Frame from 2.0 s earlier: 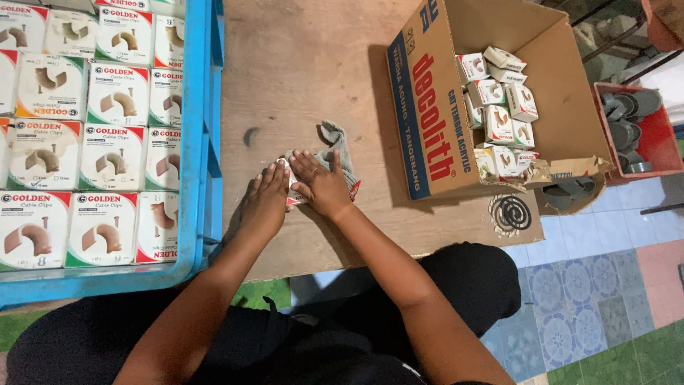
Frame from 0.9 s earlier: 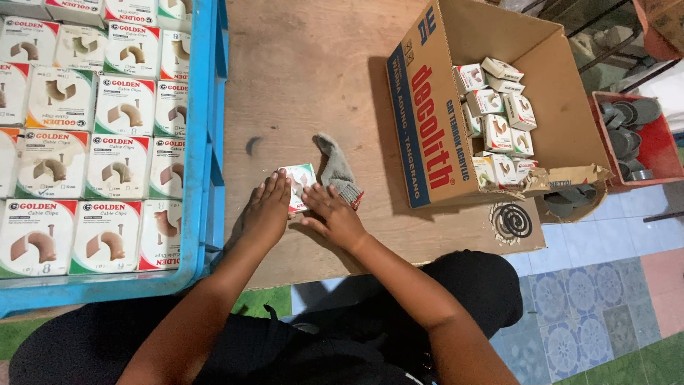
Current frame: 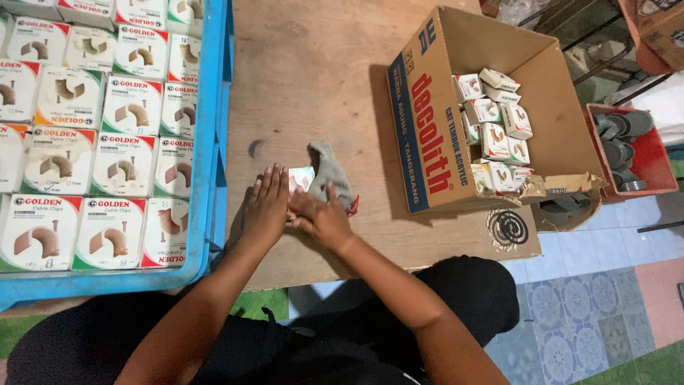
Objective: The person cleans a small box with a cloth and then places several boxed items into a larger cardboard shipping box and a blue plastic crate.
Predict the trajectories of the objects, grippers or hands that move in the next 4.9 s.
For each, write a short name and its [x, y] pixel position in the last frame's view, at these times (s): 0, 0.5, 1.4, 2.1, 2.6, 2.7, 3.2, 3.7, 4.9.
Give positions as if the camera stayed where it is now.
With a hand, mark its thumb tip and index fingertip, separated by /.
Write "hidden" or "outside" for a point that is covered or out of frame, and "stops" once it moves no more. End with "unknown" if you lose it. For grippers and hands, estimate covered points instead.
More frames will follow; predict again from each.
gray knit glove used as a cloth: [330, 175] [341, 168] [334, 173] [341, 166] [337, 172] [338, 170] [339, 171] [345, 167] [349, 171]
left hand: [287, 215]/[284, 169] [290, 214]/[286, 172] [288, 212]/[286, 172] [296, 214]/[285, 177] [291, 212]/[285, 176] [291, 212]/[285, 176] [291, 213]/[286, 177] [292, 213]/[285, 179] [295, 199]/[294, 172]
right hand: [290, 224]/[289, 200] [291, 203]/[291, 175] [297, 235]/[291, 212] [287, 218]/[289, 181] [306, 236]/[302, 207] [308, 223]/[305, 199] [293, 226]/[296, 194] [326, 193]/[332, 189] [307, 213]/[314, 166]

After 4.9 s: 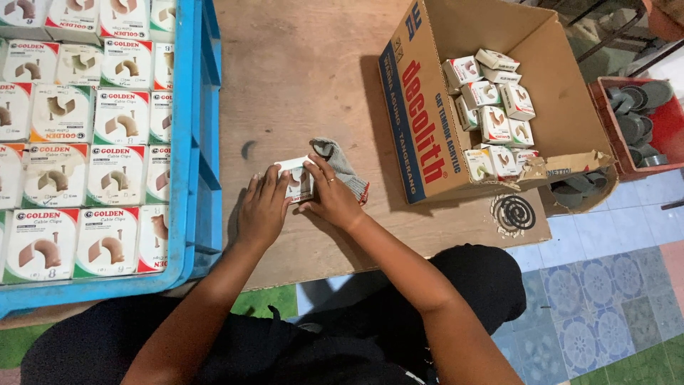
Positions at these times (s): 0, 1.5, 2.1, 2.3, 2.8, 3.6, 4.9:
gray knit glove used as a cloth: [342, 168] [342, 168] [333, 165] [335, 174] [339, 168] [333, 172] [326, 174]
left hand: [289, 197]/[286, 171] [292, 212]/[295, 199] [294, 213]/[293, 200] [296, 214]/[287, 196] [296, 208]/[287, 196] [292, 213]/[287, 192] [290, 216]/[273, 178]
right hand: [302, 211]/[305, 163] [312, 213]/[311, 188] [315, 193]/[315, 190] [300, 204]/[298, 196] [286, 206]/[293, 168] [292, 241]/[293, 194] [283, 228]/[277, 189]

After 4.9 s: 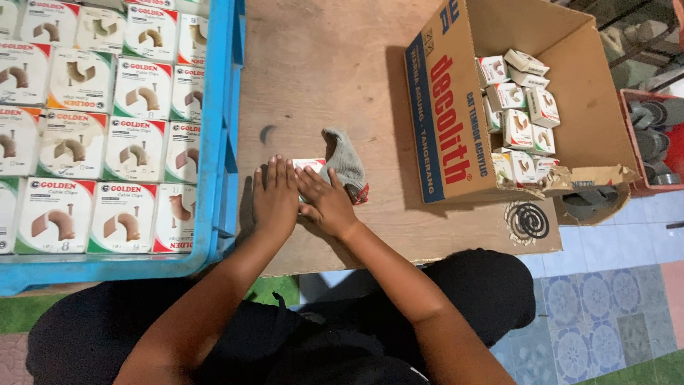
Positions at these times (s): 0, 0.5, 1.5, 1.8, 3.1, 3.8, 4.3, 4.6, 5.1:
gray knit glove used as a cloth: [345, 164] [345, 161] [348, 160] [357, 148] [346, 155] [340, 162] [346, 156] [342, 157] [369, 187]
left hand: [301, 204]/[288, 163] [301, 201]/[289, 165] [302, 205]/[292, 164] [305, 204]/[293, 163] [303, 204]/[288, 158] [302, 205]/[295, 158] [302, 203]/[301, 162] [302, 201]/[298, 168] [307, 211]/[306, 175]
right hand: [297, 216]/[293, 175] [298, 216]/[293, 176] [304, 208]/[309, 172] [309, 187]/[317, 152] [300, 203]/[299, 168] [300, 224]/[296, 186] [309, 207]/[323, 165] [334, 193]/[345, 190] [326, 215]/[319, 165]

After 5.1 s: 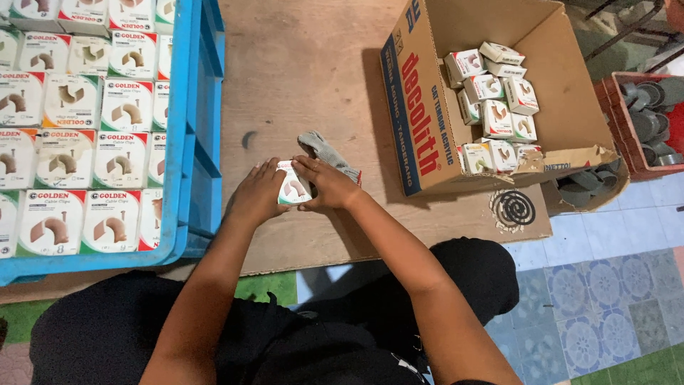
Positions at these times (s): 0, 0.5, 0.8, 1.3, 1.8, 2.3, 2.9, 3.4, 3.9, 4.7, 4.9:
small white Golden cable clips box: [292, 183] [309, 190] [306, 182] [205, 103] [66, 4] [68, 34] [67, 42] [80, 47] [86, 49] [99, 59] [99, 59]
left hand: [285, 208]/[282, 174] [299, 225]/[292, 171] [290, 224]/[283, 156] [192, 154]/[174, 64] [67, 58]/outside [68, 70]/[61, 33] [69, 69]/[67, 52] [78, 62]/[81, 47] [76, 60]/[80, 42] [93, 67]/[78, 32] [82, 57]/[60, 10]
right hand: [303, 212]/[294, 164] [325, 223]/[310, 179] [323, 224]/[303, 172] [239, 149]/[196, 85] [98, 46]/outside [95, 63]/[77, 18] [95, 74]/[85, 27] [108, 76]/[89, 30] [104, 77]/[97, 39] [96, 78]/[92, 33] [59, 55]/[69, 4]

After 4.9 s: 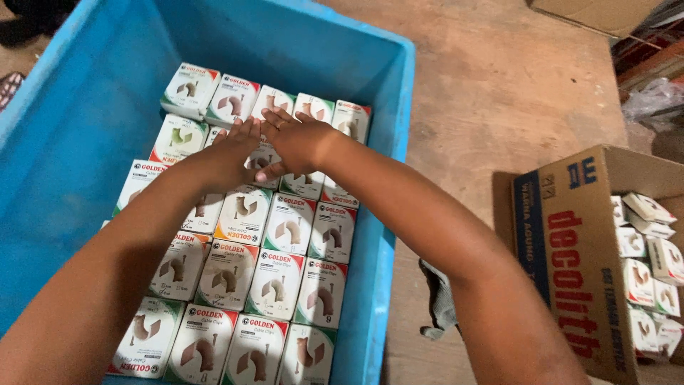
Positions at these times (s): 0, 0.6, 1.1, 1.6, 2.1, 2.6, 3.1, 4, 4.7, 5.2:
small white Golden cable clips box: hidden hidden hidden hidden hidden [590, 242] [590, 242] hidden [495, 219] [495, 218]
left hand: [265, 175]/[254, 126] [408, 270]/[407, 172] outside/[520, 349] outside/[445, 346] [436, 383]/[436, 336] [439, 378]/[435, 330] [493, 346]/[483, 296] [511, 223]/[513, 205] [495, 234]/[504, 208] [495, 219]/[492, 204]
right hand: [254, 181]/[265, 123] [410, 307]/[426, 176] outside/[543, 371] outside/[452, 348] outside/[441, 339] outside/[443, 333] [506, 367]/[511, 308] [544, 229]/[539, 213] [517, 235]/[517, 218] [526, 237]/[528, 220]

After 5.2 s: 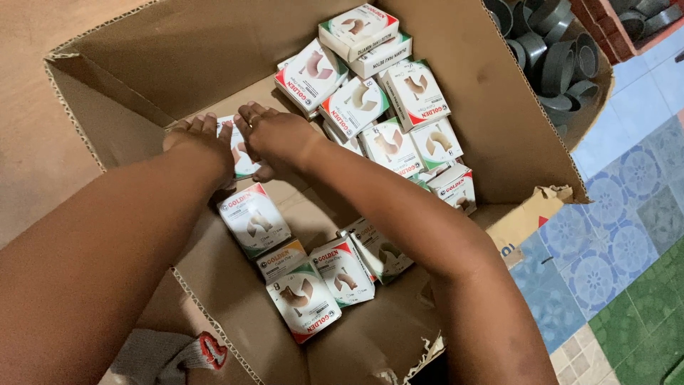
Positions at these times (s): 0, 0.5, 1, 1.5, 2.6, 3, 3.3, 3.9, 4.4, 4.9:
gray knit glove used as a cloth: [155, 356] [155, 356] [155, 356] [155, 356] [155, 356] [177, 355] [172, 368] [175, 358] [170, 359] [162, 375]
small white Golden cable clips box: [237, 149] [247, 134] [237, 178] [147, 369] outside outside outside outside outside outside
left hand: [229, 157]/[223, 127] [237, 173]/[224, 92] [224, 244]/[196, 143] outside outside outside outside outside outside outside
right hand: [258, 178]/[255, 141] [260, 161]/[264, 120] [259, 262]/[225, 168] outside outside outside outside outside outside outside

